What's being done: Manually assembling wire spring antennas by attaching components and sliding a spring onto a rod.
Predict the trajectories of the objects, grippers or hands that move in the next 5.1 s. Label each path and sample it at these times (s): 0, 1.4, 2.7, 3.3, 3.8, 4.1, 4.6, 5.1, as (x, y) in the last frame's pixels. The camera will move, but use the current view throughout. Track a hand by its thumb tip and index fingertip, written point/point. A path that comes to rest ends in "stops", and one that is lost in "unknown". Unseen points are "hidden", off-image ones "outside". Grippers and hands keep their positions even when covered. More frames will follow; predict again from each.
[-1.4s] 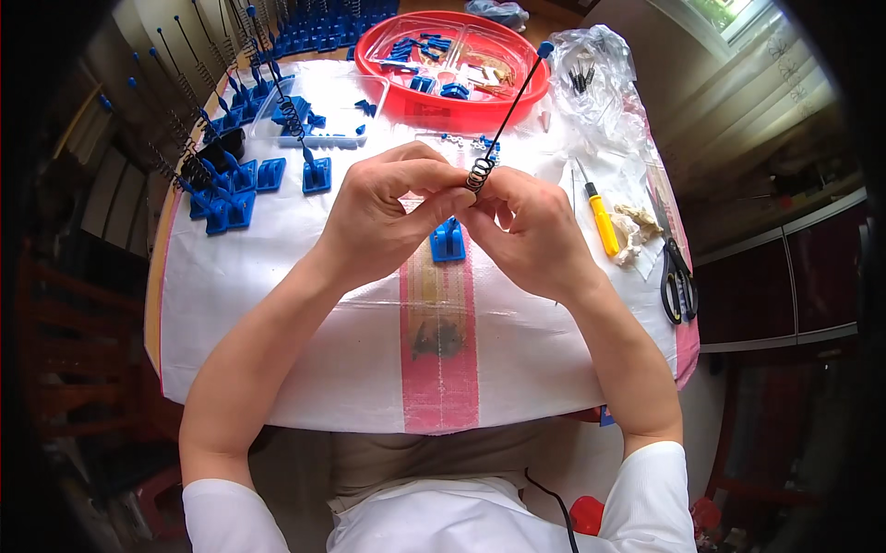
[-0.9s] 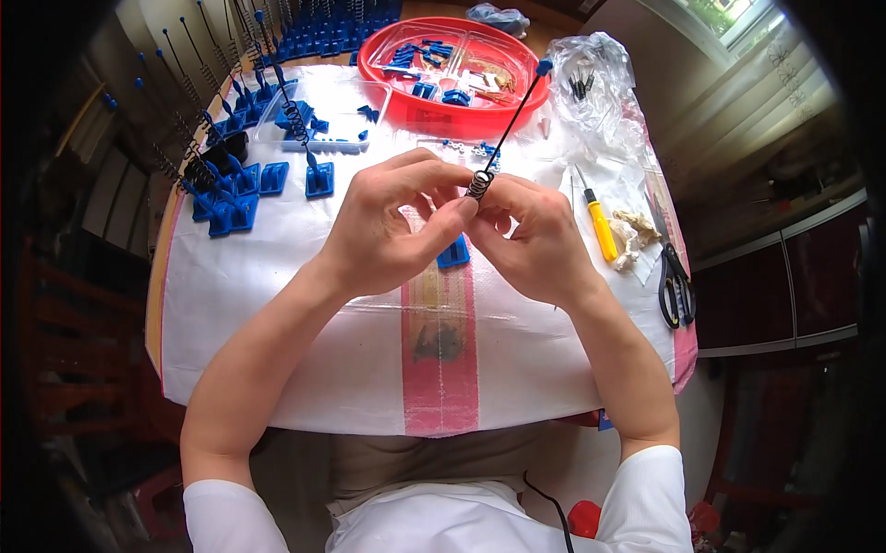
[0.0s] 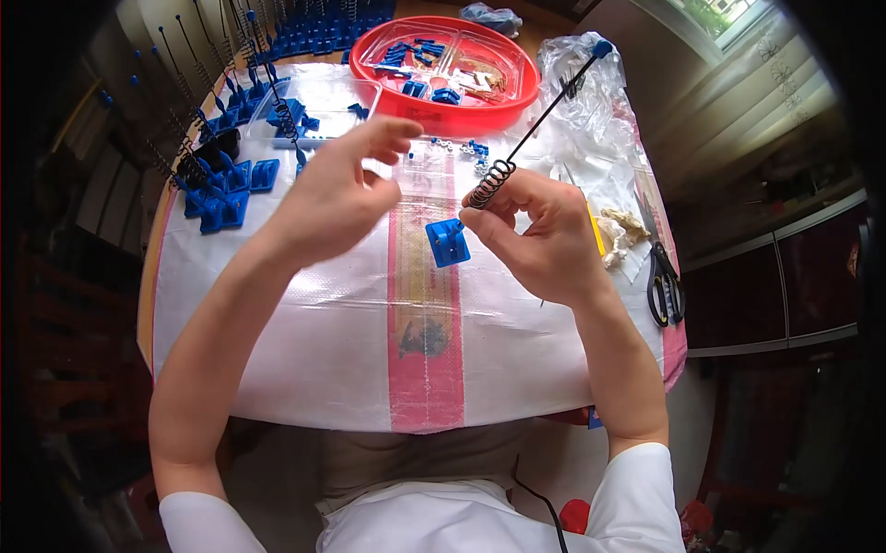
black spring antenna with blue base: (487, 188) (495, 196) (505, 181) (494, 182) stops
left hand: (383, 183)/(416, 136) (452, 245)/(461, 234) (439, 239)/(452, 226) stops
right hand: (471, 219)/(480, 209) (473, 226)/(481, 211) (470, 217)/(457, 206) (468, 216)/(452, 208) stops

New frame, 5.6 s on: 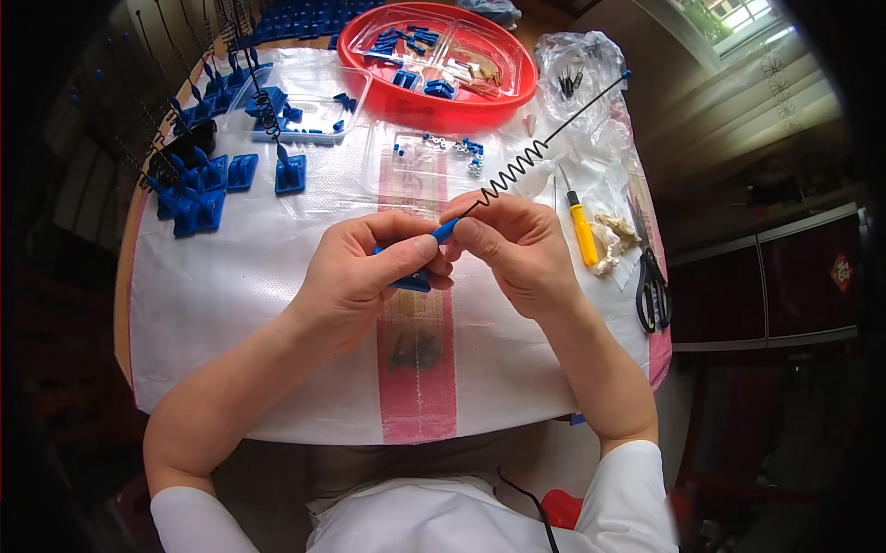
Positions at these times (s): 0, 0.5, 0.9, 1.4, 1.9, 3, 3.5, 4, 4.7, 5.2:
black spring antenna with blue base: (496, 187) (482, 189) (475, 184) (477, 184) (489, 188) (498, 198) (497, 199) (506, 205) (506, 221) (500, 226)
left hand: (429, 240)/(445, 237) (427, 243)/(448, 249) (431, 245)/(451, 264) (425, 244)/(453, 261) (430, 248)/(438, 244) (436, 252)/(440, 243) (435, 253)/(440, 243) (426, 247)/(425, 232) stops
right hand: (463, 231)/(447, 220) (460, 235)/(451, 227) (463, 227)/(446, 231) (464, 229)/(446, 227) (453, 238)/(443, 221) (453, 242)/(444, 224) (451, 242)/(442, 221) (452, 242)/(447, 220) (452, 244)/(450, 221) (445, 245)/(444, 224)

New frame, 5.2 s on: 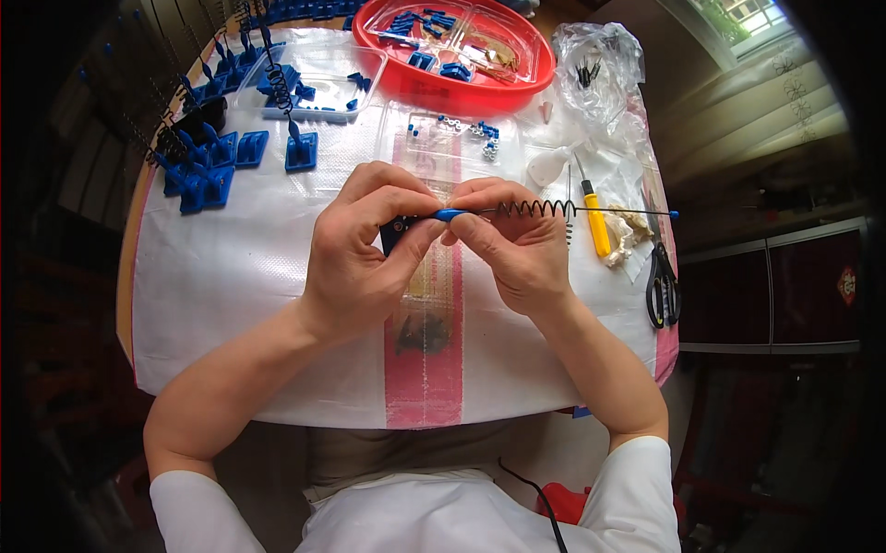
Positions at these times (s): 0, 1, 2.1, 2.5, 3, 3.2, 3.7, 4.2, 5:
black spring antenna with blue base: (515, 209) (514, 186) (513, 177) (496, 177) (501, 173) (514, 176) (499, 171) (502, 170) (482, 165)
left hand: (436, 229)/(438, 212) (422, 204)/(425, 188) (450, 234)/(465, 239) (447, 236)/(456, 243) (444, 228)/(451, 231) (442, 221)/(454, 226) stops
right hand: (458, 225)/(458, 204) (487, 192)/(480, 168) (494, 185)/(462, 161) (466, 207)/(443, 194) (467, 207)/(450, 204) (471, 205)/(454, 201) (469, 209)/(453, 204) (466, 209)/(453, 204) (459, 207)/(449, 205)

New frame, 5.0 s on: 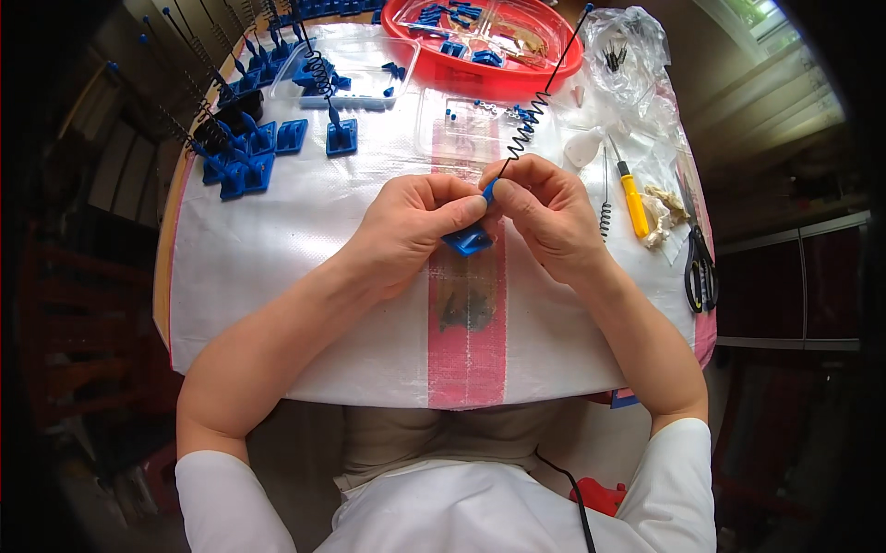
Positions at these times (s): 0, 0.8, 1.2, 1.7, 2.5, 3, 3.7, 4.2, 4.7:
black spring antenna with blue base: (521, 140) (416, 53) (374, 108) (395, 110) (404, 110) (404, 110) (404, 110) (396, 110) (499, 138)
left hand: (480, 199)/(493, 203) (382, 111)/(404, 106) (370, 159)/(368, 158) (388, 159)/(386, 153) (363, 165)/(358, 145) (564, 243)/(574, 226) (515, 247)/(505, 246) (391, 160)/(383, 136) (447, 186)/(448, 178)
right hand: (499, 185)/(489, 184) (626, 129)/(546, 127) (614, 125)/(533, 131) (627, 129)/(539, 114) (644, 136)/(553, 106) (642, 138)/(555, 105) (592, 115)/(572, 110) (531, 142)/(529, 132) (490, 180)/(486, 156)

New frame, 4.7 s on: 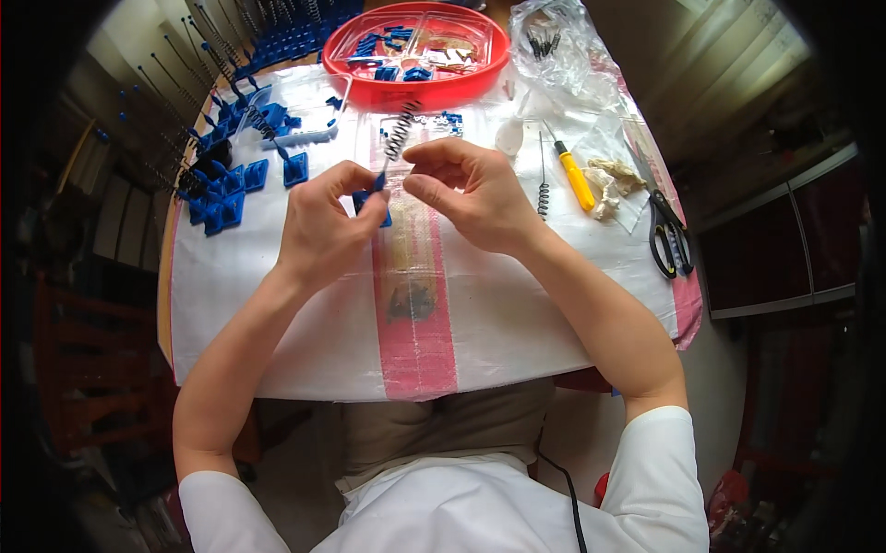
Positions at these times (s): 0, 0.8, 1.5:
black spring antenna with blue base: (396, 142) (441, 134) (436, 136)
left hand: (380, 195)/(381, 188) (406, 203)/(410, 198) (406, 206)/(417, 202)
right hand: (410, 182)/(409, 161) (420, 177)/(416, 175) (424, 179)/(422, 181)

